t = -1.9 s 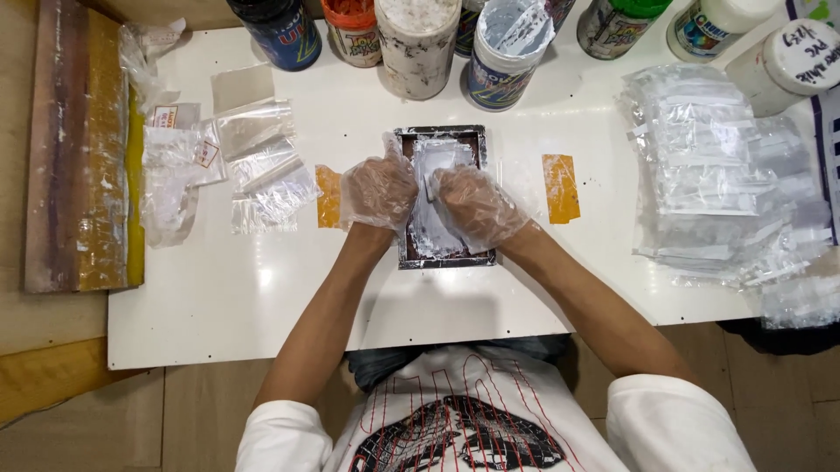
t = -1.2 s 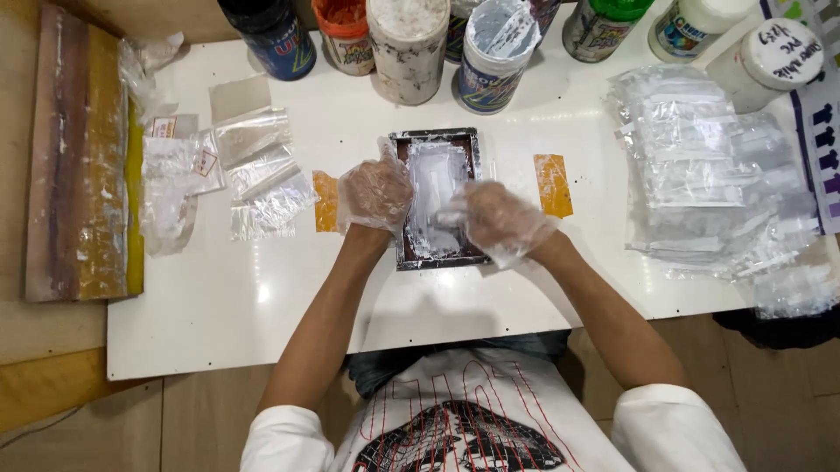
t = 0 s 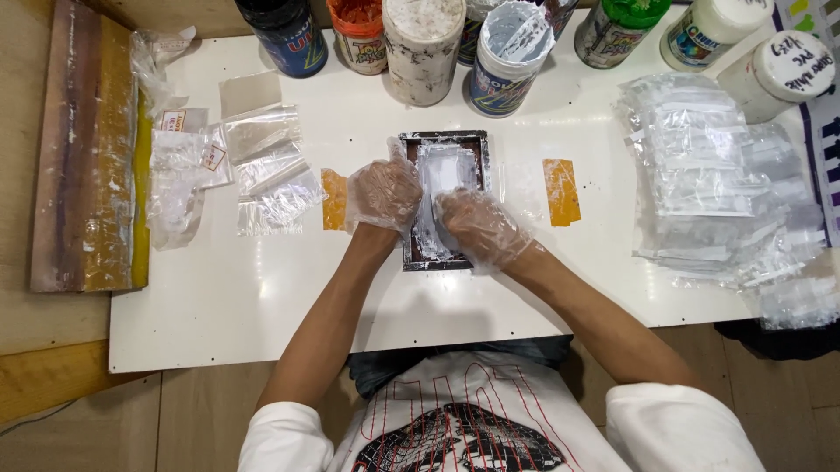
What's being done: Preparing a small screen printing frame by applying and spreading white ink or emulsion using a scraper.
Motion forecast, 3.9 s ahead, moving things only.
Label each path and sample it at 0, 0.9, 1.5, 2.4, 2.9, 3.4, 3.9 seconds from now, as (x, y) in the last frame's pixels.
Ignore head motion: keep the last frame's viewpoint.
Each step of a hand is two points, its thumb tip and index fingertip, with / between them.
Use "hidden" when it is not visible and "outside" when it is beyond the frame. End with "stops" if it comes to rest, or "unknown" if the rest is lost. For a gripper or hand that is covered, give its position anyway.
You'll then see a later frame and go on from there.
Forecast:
small screen printing frame: (446, 201) (448, 202) (447, 201) (447, 200) (447, 201) (441, 199) (363, 156)
small ink-covered scraper: (441, 207) (461, 163) (435, 188) (458, 223) (502, 144) (505, 141) (507, 138)
left hand: (406, 162)/(396, 157) (404, 165)/(395, 160) (402, 153)/(397, 172) (409, 173)/(397, 155) (405, 167)/(389, 150) (386, 158)/(373, 148) (318, 138)/(311, 136)
right hand: (452, 213)/(459, 214) (462, 161)/(460, 173) (430, 196)/(432, 210) (456, 228)/(440, 225) (509, 127)/(509, 127) (519, 133)/(521, 131) (520, 130)/(517, 130)

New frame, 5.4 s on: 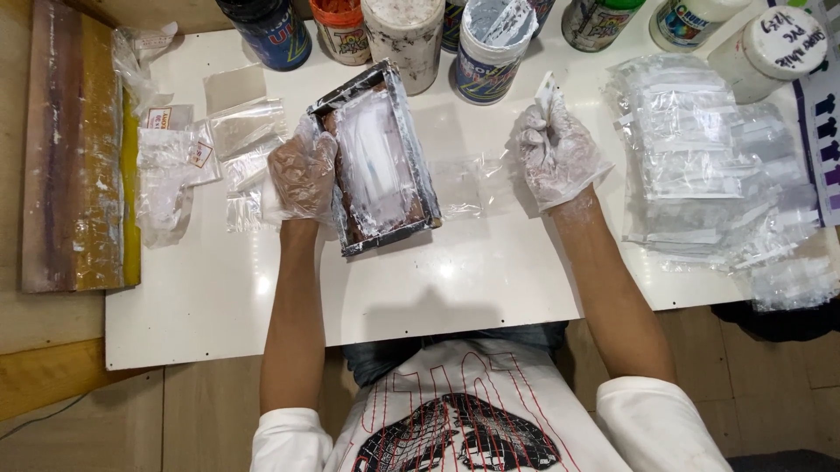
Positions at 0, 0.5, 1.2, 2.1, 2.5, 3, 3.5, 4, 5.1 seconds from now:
small screen printing frame: (373, 160) (361, 152) (440, 187) stops
small ink-covered scraper: (546, 92) (566, 94) (487, 130) (422, 158) (421, 164) (427, 203) (443, 200) (447, 160) (441, 223)
left hand: (327, 137)/(317, 137) (317, 133)/(305, 128) (386, 141)/(377, 149) (398, 156)/(388, 147) (398, 161)/(386, 147) (398, 160)/(386, 149) (396, 163)/(383, 153) (396, 163)/(381, 148) (380, 159)/(374, 149)
right hand: (557, 98)/(540, 90) (580, 99)/(560, 90) (506, 116)/(510, 127) (428, 174)/(429, 189) (423, 156)/(440, 171) (441, 184)/(445, 198) (437, 212)/(439, 216) (440, 171)/(439, 170) (440, 232)/(439, 243)

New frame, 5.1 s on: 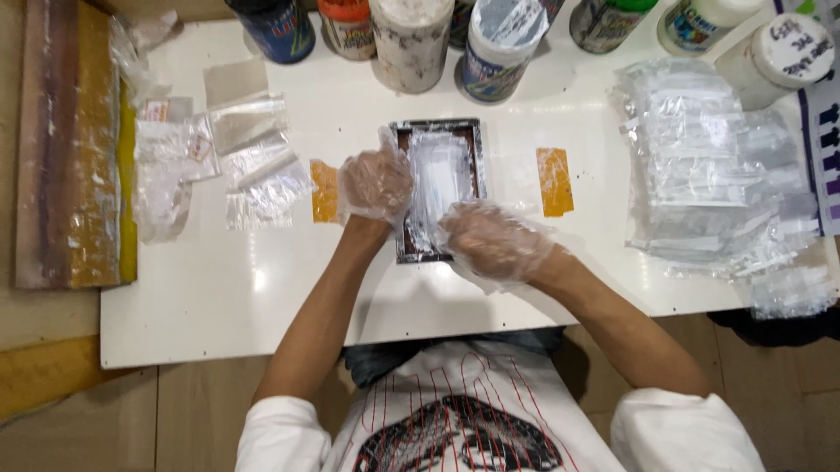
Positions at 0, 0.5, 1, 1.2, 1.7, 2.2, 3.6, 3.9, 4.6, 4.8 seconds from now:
small screen printing frame: (441, 190) (439, 197) (405, 176) (355, 162) (346, 154) (399, 186) (385, 187) (381, 182) (294, 143) (301, 144)
small ink-covered scraper: (445, 228) (499, 136) (509, 135) (517, 138) (551, 114) (529, 123) (545, 142) (506, 158) (528, 152) (551, 138)
left hand: (384, 163)/(378, 153) (362, 166)/(345, 140) (339, 154)/(321, 147) (307, 139)/(295, 136) (301, 140)/(289, 138) (354, 153)/(344, 158) (338, 149)/(324, 146) (334, 148)/(322, 146) (265, 138)/(244, 133) (274, 139)/(254, 130)
right hand: (444, 238)/(442, 248) (523, 139)/(508, 128) (516, 125)/(514, 125) (531, 124)/(528, 128) (556, 120)/(542, 113) (540, 119)/(518, 120) (541, 128)/(538, 150) (512, 145)/(511, 162) (526, 142)/(528, 159) (542, 142)/(553, 147)

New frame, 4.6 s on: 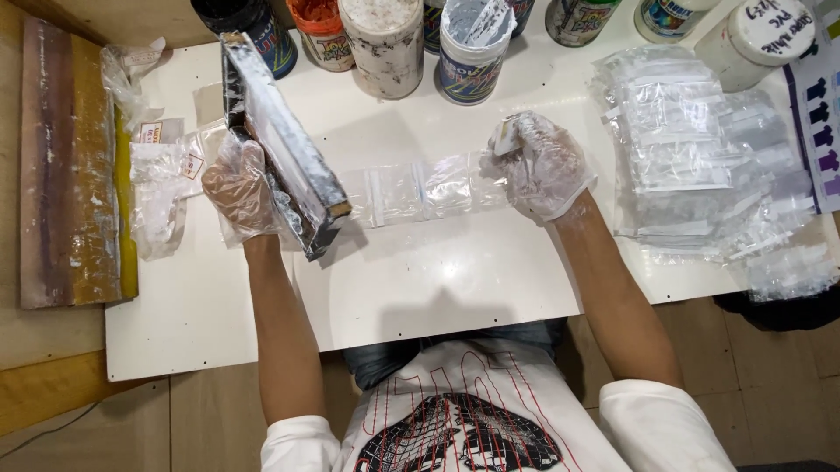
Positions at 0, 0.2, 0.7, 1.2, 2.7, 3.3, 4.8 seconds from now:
small screen printing frame: (283, 147) (290, 147) (422, 159) (483, 180) stops
small ink-covered scraper: (507, 140) (528, 125) (538, 116) (549, 112) (463, 144) (465, 171) (469, 158)
left hand: (254, 144)/(234, 140) (262, 143)/(243, 136) (346, 141)/(331, 132) (423, 153)/(411, 147) (443, 161)/(432, 156) (438, 154)/(429, 148) (439, 150)/(435, 155)
right hand: (504, 131)/(506, 147) (521, 130)/(532, 134) (539, 112)/(537, 115) (559, 97)/(553, 103) (473, 167)/(475, 161) (471, 190)/(473, 191) (478, 167)/(479, 165)

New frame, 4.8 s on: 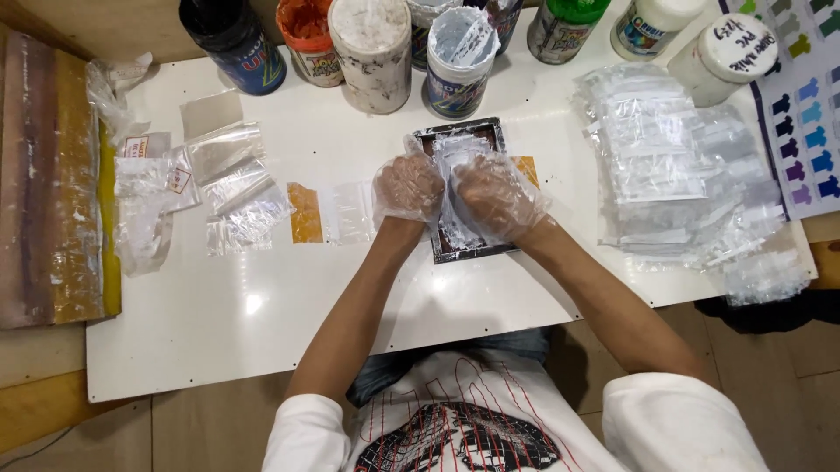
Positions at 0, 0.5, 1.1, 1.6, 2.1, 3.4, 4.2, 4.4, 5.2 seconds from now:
small ink-covered scraper: (457, 170) (467, 215) (485, 175) (484, 156) (466, 167) (467, 209) (481, 148) (482, 143) (484, 139)
left hand: (428, 163)/(423, 169) (427, 165)/(422, 166) (426, 165)/(419, 164) (428, 166)/(421, 168) (428, 170)/(420, 169) (427, 168)/(416, 160) (433, 171)/(415, 155) (434, 168)/(415, 155) (412, 149)/(405, 144)
right hand: (466, 179)/(467, 178) (484, 189)/(490, 179) (514, 182)/(512, 156) (508, 155)/(504, 156) (495, 176)/(497, 173) (466, 221)/(464, 223) (512, 134)/(514, 152) (538, 112)/(548, 118) (502, 127)/(521, 135)

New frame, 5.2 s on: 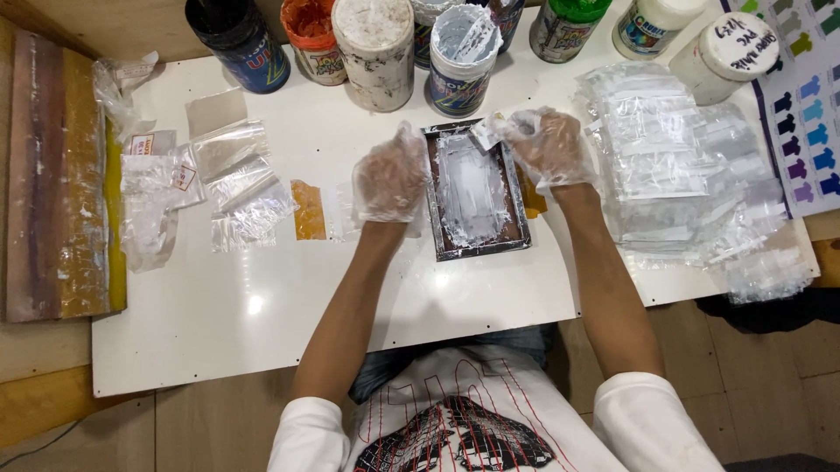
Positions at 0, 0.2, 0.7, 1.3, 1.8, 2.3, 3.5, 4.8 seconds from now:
small screen printing frame: (474, 190) (473, 189) (473, 186) (512, 161) (455, 285) (450, 290) stops
small ink-covered scraper: (487, 132) (491, 130) (492, 127) (538, 93) (408, 241) (401, 247) (398, 256) (398, 256)
strip of clear plastic bags: (344, 210) (344, 210) (344, 210) (344, 210) (432, 184) (421, 187) (393, 157) (629, 124)
left hand: (415, 141)/(409, 137) (398, 156)/(398, 137) (400, 185)/(403, 145) (391, 179)/(399, 139) (371, 161)/(374, 146) (388, 186)/(385, 180) (365, 132)/(366, 111) (579, 155)/(583, 160)
right hand: (505, 121)/(524, 129) (486, 144)/(508, 145) (493, 147)/(508, 137) (540, 116)/(562, 122) (431, 242)/(413, 234) (419, 249)/(424, 234) (427, 170)/(430, 174) (679, 56)/(669, 23)

